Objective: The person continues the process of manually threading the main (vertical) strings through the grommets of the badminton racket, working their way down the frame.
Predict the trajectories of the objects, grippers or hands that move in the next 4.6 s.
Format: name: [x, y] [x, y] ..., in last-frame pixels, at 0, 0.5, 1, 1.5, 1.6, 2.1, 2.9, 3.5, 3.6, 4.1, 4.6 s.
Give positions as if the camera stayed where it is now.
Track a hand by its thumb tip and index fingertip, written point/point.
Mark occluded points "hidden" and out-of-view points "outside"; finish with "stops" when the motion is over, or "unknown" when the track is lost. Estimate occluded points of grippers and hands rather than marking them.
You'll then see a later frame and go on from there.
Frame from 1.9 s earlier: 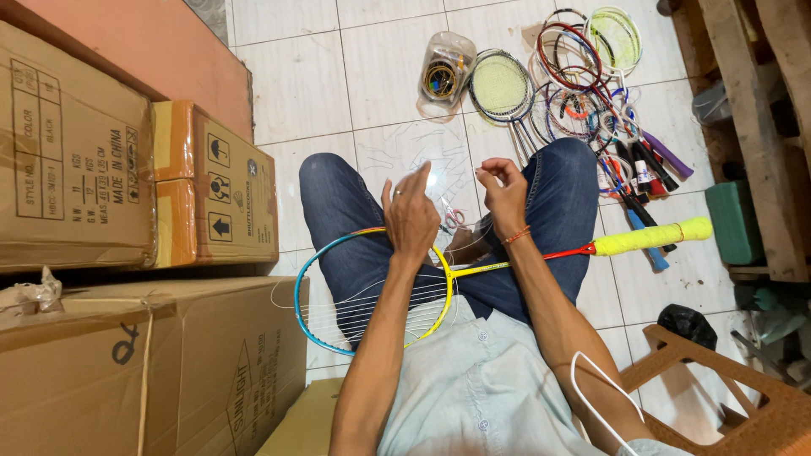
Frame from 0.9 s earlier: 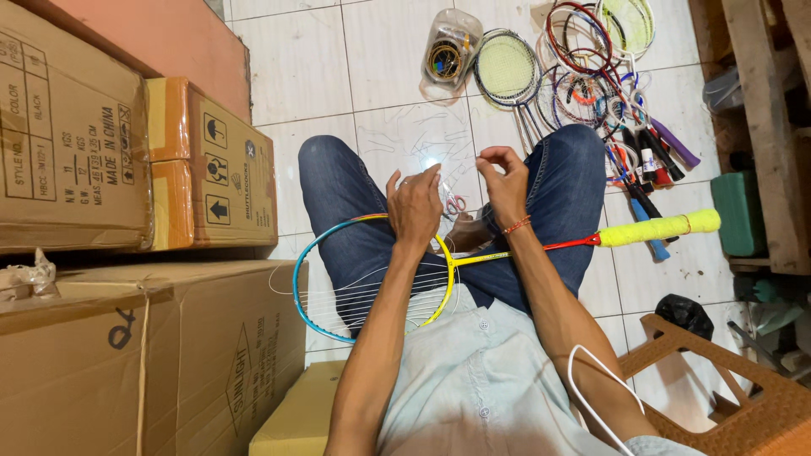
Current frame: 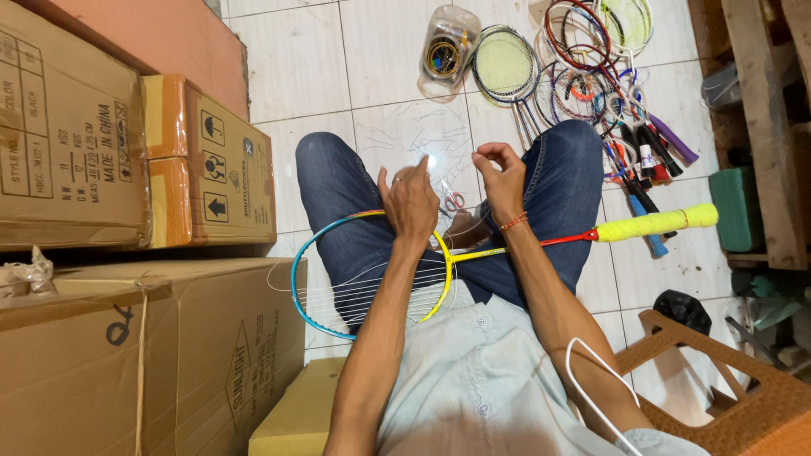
left hand: [425, 175]/[427, 159] [441, 177]/[446, 167] [423, 177]/[423, 145] [443, 175]/[436, 144] [450, 174]/[453, 168] [442, 179]/[443, 179] [440, 173]/[447, 170] [429, 173]/[438, 171] [419, 169]/[425, 169] stops
right hand: [476, 156]/[479, 148] [448, 169]/[453, 159] [470, 160]/[476, 153] [461, 166]/[465, 159] [454, 169]/[458, 162] [447, 171]/[443, 164] [461, 163]/[459, 160] [473, 158]/[470, 154] [493, 148]/[491, 144] [487, 155]/[491, 152] [492, 159]/[489, 145]

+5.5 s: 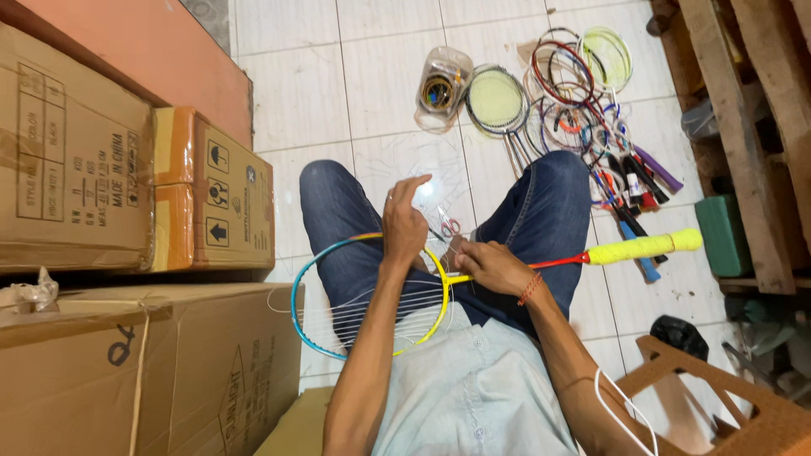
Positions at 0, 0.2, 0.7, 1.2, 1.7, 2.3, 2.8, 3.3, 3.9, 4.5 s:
yellow, teal and red badminton racket: [447, 280] [449, 272] [473, 188] [457, 178] [347, 64] [433, 59] [414, 139] [426, 282] [423, 311] [422, 313]
white racket string: [451, 257] [452, 251] [486, 177] [477, 181] [466, 160] [453, 223] [528, 171] [581, 118] [549, 103] [549, 102]
left hand: [412, 212]/[430, 176] [405, 206]/[425, 157] [386, 195]/[344, 174] [458, 183]/[461, 181] [343, 80]/[369, 82] [424, 63]/[444, 80] [404, 141]/[423, 153] [421, 288]/[446, 274] [420, 316]/[444, 304] [420, 318]/[445, 307]
right hand: [460, 258]/[463, 266] [459, 245]/[454, 248] [493, 171]/[482, 169] [493, 161]/[481, 164] [499, 154]/[483, 161] [451, 208]/[437, 219] [542, 164]/[534, 160] [605, 114]/[596, 110] [561, 95]/[564, 85] [559, 92]/[560, 84]

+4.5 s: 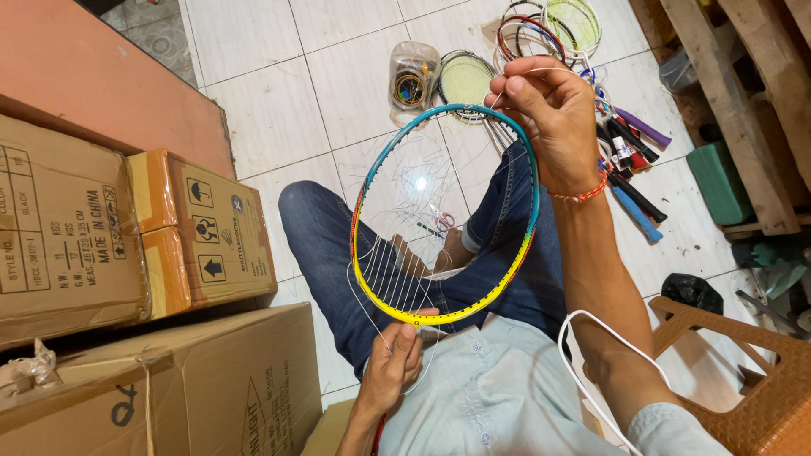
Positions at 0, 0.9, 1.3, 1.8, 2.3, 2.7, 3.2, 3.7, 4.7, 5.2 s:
yellow, teal and red badminton racket: [416, 322] [425, 243] [433, 256] [439, 262] [439, 265] [439, 263] [439, 262] [436, 261] [401, 237] [410, 231]
white racket string: [501, 91] [444, 226] [446, 231] [448, 236] [449, 240] [450, 239] [450, 239] [434, 242] [426, 259] [430, 255]
left hand: [413, 328]/[438, 312] [419, 249]/[440, 270] [430, 262]/[449, 288] [436, 269]/[448, 301] [444, 272]/[449, 297] [447, 271]/[452, 290] [450, 268]/[450, 296] [447, 269]/[447, 290] [390, 231]/[414, 274] [402, 235]/[428, 248]
right hand: [508, 80]/[508, 71] [458, 214]/[450, 211] [458, 227]/[447, 222] [460, 226]/[452, 221] [460, 231]/[455, 225] [461, 232]/[456, 224] [462, 231]/[457, 225] [447, 251]/[439, 249] [431, 258]/[423, 265] [434, 268]/[425, 276]

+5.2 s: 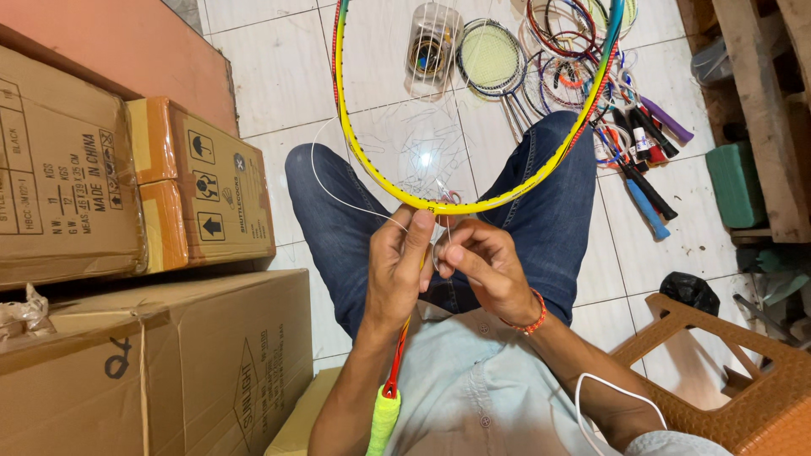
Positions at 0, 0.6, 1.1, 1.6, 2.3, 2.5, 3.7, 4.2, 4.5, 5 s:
yellow, teal and red badminton racket: [431, 209] [432, 212] [432, 238] [423, 317] [419, 326] [418, 327] [403, 320] [406, 324] stops
white racket string: [447, 236] [447, 236] [444, 252] [521, 148] [509, 150] [507, 151] [583, 123] [533, 93] [529, 91] [513, 100]
left hand: [422, 213]/[447, 228] [421, 220]/[444, 226] [432, 248]/[427, 211] [418, 325]/[433, 311] [415, 334]/[429, 320] [414, 333]/[428, 319] [402, 328]/[417, 315] [406, 332]/[419, 319] stops
right hand: [450, 250]/[440, 257] [451, 249]/[442, 254] [446, 227]/[437, 223] [527, 136]/[523, 138] [511, 149]/[505, 153] [510, 148]/[504, 153] [639, 155]/[623, 157] [542, 85]/[550, 61] [534, 90]/[539, 70] [518, 111]/[521, 111]

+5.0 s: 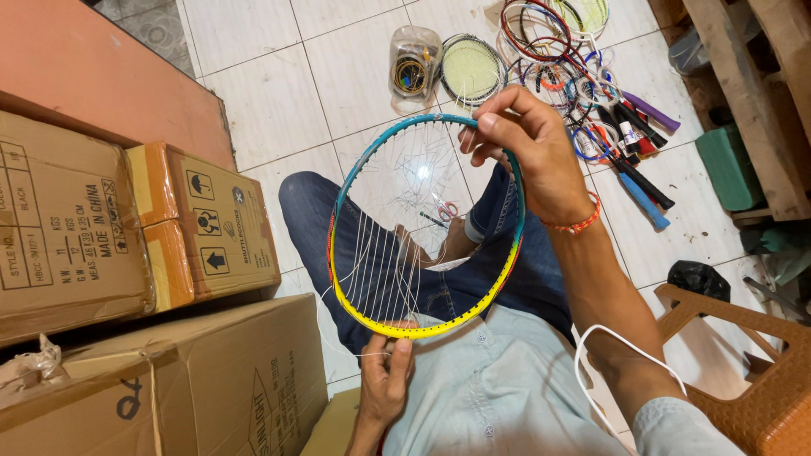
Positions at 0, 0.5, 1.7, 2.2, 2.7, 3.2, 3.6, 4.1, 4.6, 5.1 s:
yellow, teal and red badminton racket: [404, 333] [413, 254] [408, 248] [407, 246] [390, 251] [357, 218] [342, 211] [217, 264] [277, 236] [351, 222]
white racket string: [475, 111] [480, 112] [426, 220] [420, 231] [423, 265] [426, 209] [456, 160] [493, 151] [424, 204] [386, 226]
left hand: [406, 343]/[416, 327] [421, 262]/[429, 240] [428, 248]/[432, 265] [426, 242]/[428, 266] [428, 275]/[426, 290] [372, 223]/[378, 225] [357, 223]/[358, 218] [241, 256]/[247, 273] [294, 234]/[298, 231] [363, 227]/[355, 216]
right hand: [481, 121]/[484, 121] [479, 112]/[475, 113] [431, 211]/[428, 210] [421, 225]/[419, 226] [420, 270]/[425, 266] [433, 218]/[430, 205] [476, 164]/[473, 166] [496, 140]/[502, 150] [419, 196]/[438, 205] [387, 219]/[392, 250]

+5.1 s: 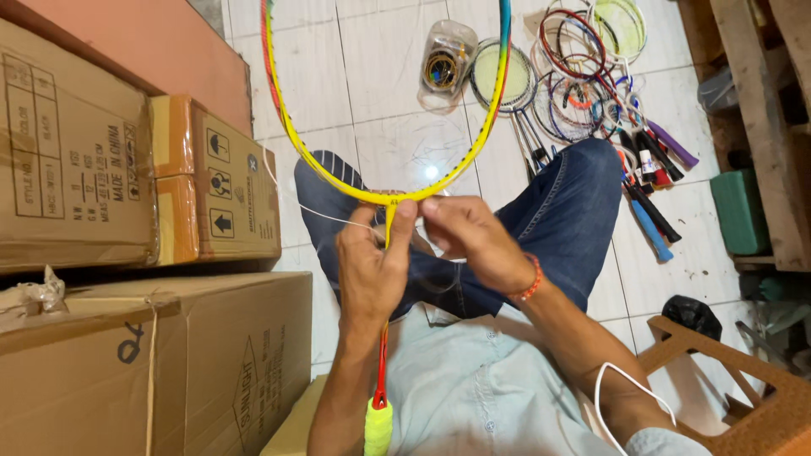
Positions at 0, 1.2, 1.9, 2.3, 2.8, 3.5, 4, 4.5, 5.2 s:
yellow, teal and red badminton racket: [392, 200] [205, 243] [235, 236] [390, 201] [356, 191] [335, 195] [184, 259] [355, 202] [363, 197]
white racket string: [422, 210] [498, 161] [514, 170] [420, 213] [444, 165] [440, 157] [510, 176] [414, 200] [412, 211]
left hand: [406, 206]/[393, 196] [221, 242]/[237, 250] [252, 235]/[256, 237] [406, 206]/[397, 198] [371, 197]/[368, 189] [353, 205]/[349, 197] [205, 253]/[208, 270] [370, 214]/[369, 206] [381, 203]/[373, 192]
right hand: [425, 204]/[424, 236] [501, 155]/[510, 163] [522, 159]/[528, 165] [420, 206]/[425, 236] [448, 174]/[439, 147] [442, 162]/[440, 149] [520, 167]/[525, 168] [413, 195]/[440, 228] [411, 205]/[437, 236]

